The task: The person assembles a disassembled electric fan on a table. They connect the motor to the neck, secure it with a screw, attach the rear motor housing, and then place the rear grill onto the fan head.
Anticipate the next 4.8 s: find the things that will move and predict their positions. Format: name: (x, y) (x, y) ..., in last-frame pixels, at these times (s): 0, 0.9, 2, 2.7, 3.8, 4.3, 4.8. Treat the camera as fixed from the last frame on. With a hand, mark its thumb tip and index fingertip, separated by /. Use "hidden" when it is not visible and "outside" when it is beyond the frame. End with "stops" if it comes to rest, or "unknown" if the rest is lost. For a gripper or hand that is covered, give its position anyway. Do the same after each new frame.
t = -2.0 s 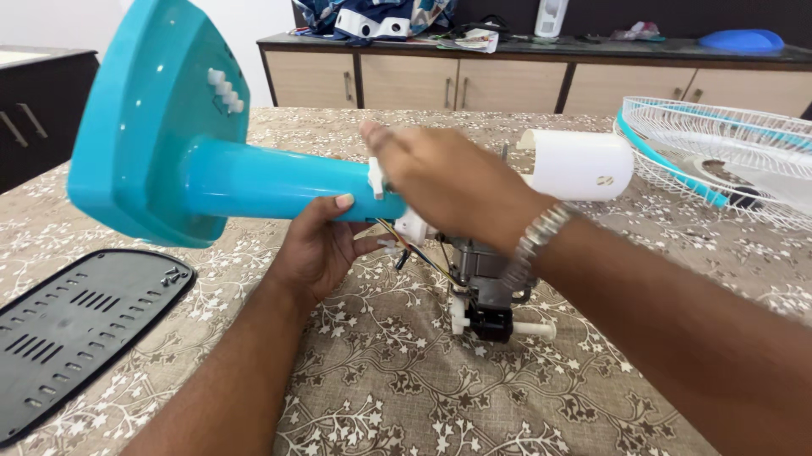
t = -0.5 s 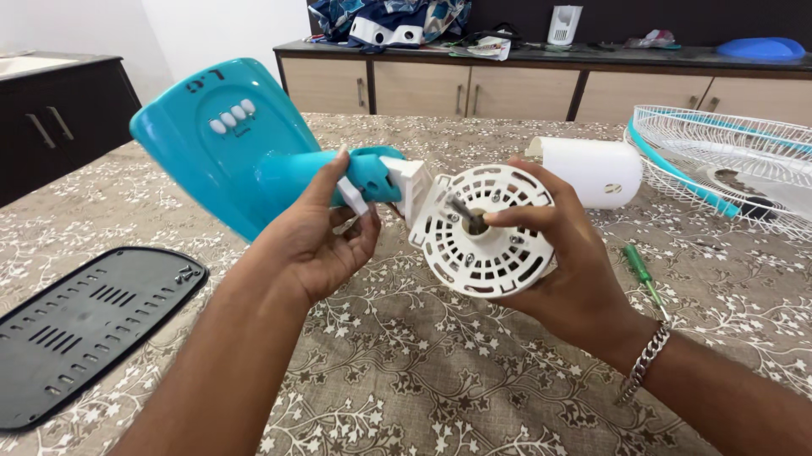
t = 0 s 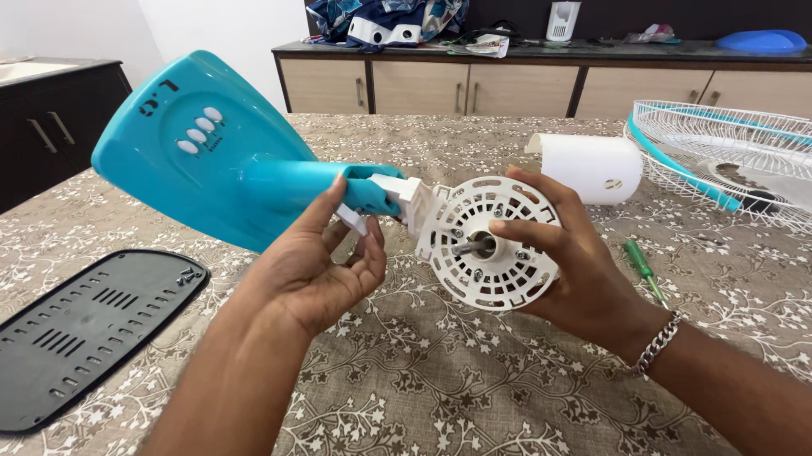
turquoise fan stand with attached motor: (298, 187) (311, 197) (309, 196) (332, 174) (328, 166) (324, 170) (308, 175)
small metal nut: hidden hidden (557, 257) hidden hidden (414, 201) (407, 213)
left hand: (338, 180)/(370, 212) (364, 220)/(356, 230) (381, 206)/(375, 228) (389, 196)/(397, 217) (383, 203)/(399, 198) (375, 205)/(400, 201) (365, 207)/(390, 199)
right hand: (485, 306)/(490, 225) (510, 286)/(482, 288) (570, 247)/(540, 214) (572, 268)/(567, 255) (538, 137)/(535, 130) (420, 210)/(412, 194) (411, 219)/(405, 202)

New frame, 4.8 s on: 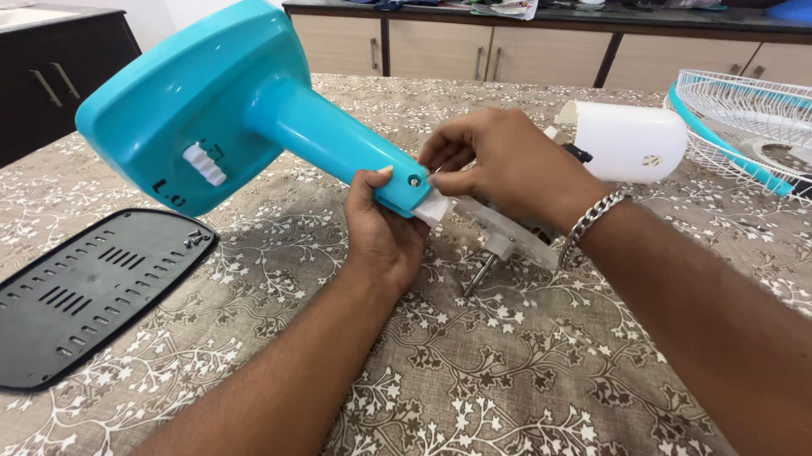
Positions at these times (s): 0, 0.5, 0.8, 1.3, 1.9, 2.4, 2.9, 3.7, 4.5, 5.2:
right hand: (432, 182)/(425, 163) (411, 186)/(409, 169) (417, 191)/(415, 175) (419, 190)/(418, 172) (416, 187)/(419, 176) (414, 193)/(447, 188) (411, 190)/(433, 173) (412, 193)/(445, 181) (412, 195)/(413, 174) (409, 183)/(432, 163)

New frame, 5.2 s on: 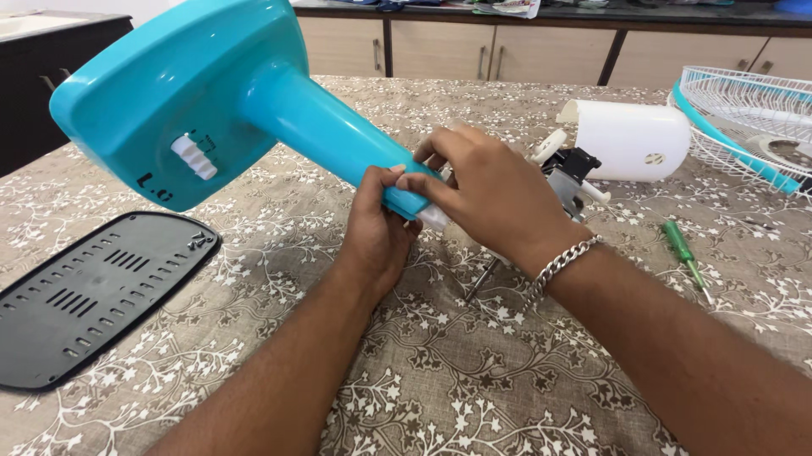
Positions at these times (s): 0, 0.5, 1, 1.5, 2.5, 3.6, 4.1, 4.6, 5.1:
turquoise fan stand with attached motor: (316, 128) (319, 128) (319, 131) (316, 136) (314, 142) (312, 171) stops
green screwdriver: (683, 251) (683, 251) (683, 251) (683, 251) (683, 251) (683, 251) (687, 250) (660, 11) (471, 82)
left hand: (392, 167)/(408, 173) (396, 167)/(414, 170) (393, 168)/(415, 168) (385, 160)/(413, 166) (398, 156)/(398, 150) (384, 143)/(405, 145) (389, 151)/(400, 148) (403, 160)/(383, 139) (397, 157)/(403, 154)
right hand: (409, 186)/(432, 166) (411, 186)/(430, 169) (414, 187)/(422, 165) (528, 121)/(509, 107) (546, 227)/(525, 172) (568, 143)/(562, 185) (652, 246)/(686, 240) outside (465, 84)/(465, 80)

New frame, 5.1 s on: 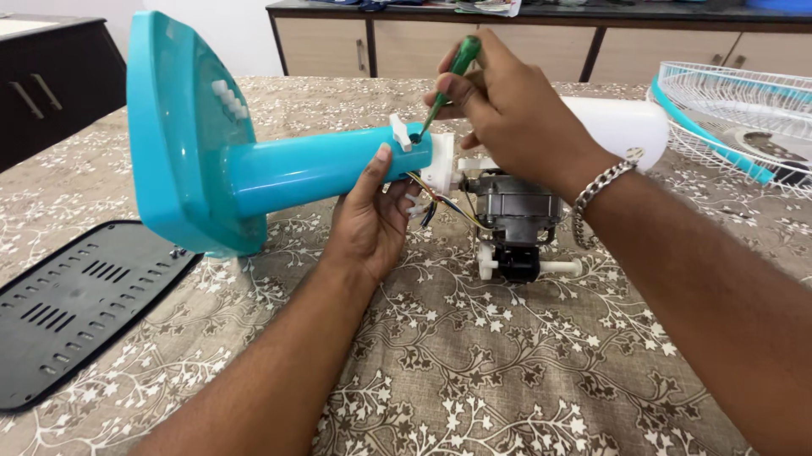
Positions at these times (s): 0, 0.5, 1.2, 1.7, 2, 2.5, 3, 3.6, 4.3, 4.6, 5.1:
green screwdriver: (450, 79) (442, 67) (439, 91) (455, 73) (442, 71) (447, 88) (453, 103) (462, 84) (444, 83) (437, 90) (438, 90)
left hand: (382, 153)/(389, 150) (385, 150)/(392, 144) (386, 151)/(393, 141) (389, 153)/(399, 139) (389, 155)/(401, 137) (389, 155)/(398, 137) (387, 155)/(396, 139) stops
right hand: (448, 81)/(448, 76) (426, 79)/(428, 60) (436, 88)/(400, 57) (436, 57)/(409, 11) (443, 65)/(411, 13) (436, 87)/(412, 35) (423, 121)/(397, 78) (451, 58)/(423, 6) (427, 83)/(399, 28) (429, 91)/(404, 49) (427, 80)/(405, 36)

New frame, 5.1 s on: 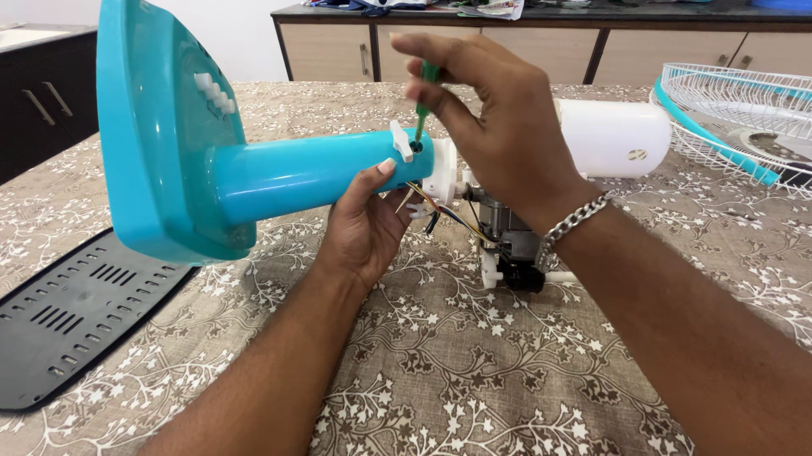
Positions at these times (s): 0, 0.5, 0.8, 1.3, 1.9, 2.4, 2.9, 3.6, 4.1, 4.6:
green screwdriver: (425, 96) (424, 101) (426, 100) (426, 96) (407, 110) (430, 97) (428, 102) (426, 101) (423, 102) (440, 91)
right hand: (422, 84)/(399, 41) (431, 89)/(407, 48) (428, 88)/(417, 60) (427, 72)/(411, 38) (407, 90)/(388, 65) (433, 85)/(420, 43) (429, 101)/(421, 71) (422, 96)/(410, 43) (429, 106)/(410, 62) (434, 90)/(437, 52)

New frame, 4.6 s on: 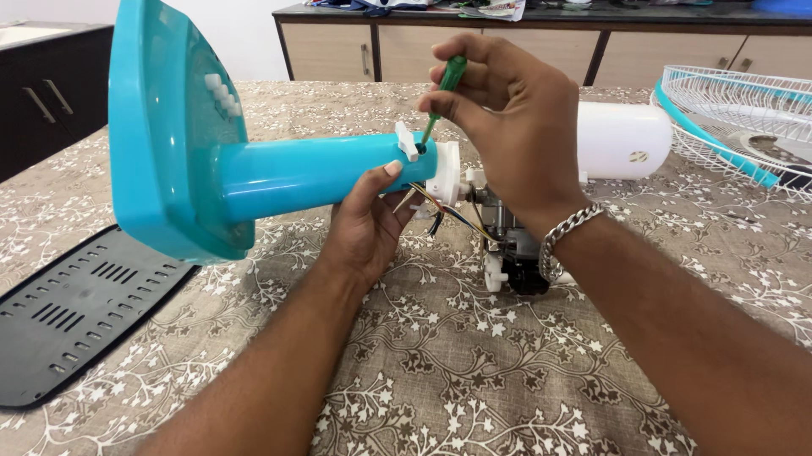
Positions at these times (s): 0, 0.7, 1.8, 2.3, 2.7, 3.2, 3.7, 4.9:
turquoise fan stand with attached motor: (288, 176) (306, 155) (328, 164) (328, 164) (328, 164) (328, 164) (330, 166) (343, 112)
green screwdriver: (443, 94) (612, 51) (680, 211) (680, 211) (680, 211) (680, 211) (680, 211) hidden
white rear motor housing: (618, 141) (618, 141) (618, 141) (618, 130) (653, 15) (789, 173) (731, 239) (620, 188)
left hand: (389, 168)/(395, 152) (401, 166)/(382, 156) (441, 215)/(436, 232) (482, 241)/(430, 251) (537, 157)/(494, 119) (531, 282)/(551, 175) (535, 272)/(563, 221) (520, 247)/(547, 107)
right hand: (436, 92)/(439, 54) (604, 18)/(601, 7) (618, 195)/(650, 105) (616, 192)/(623, 86) (639, 59)/(677, 7) outside/(675, 182) (789, 194)/(707, 255) (666, 153)/(589, 194)

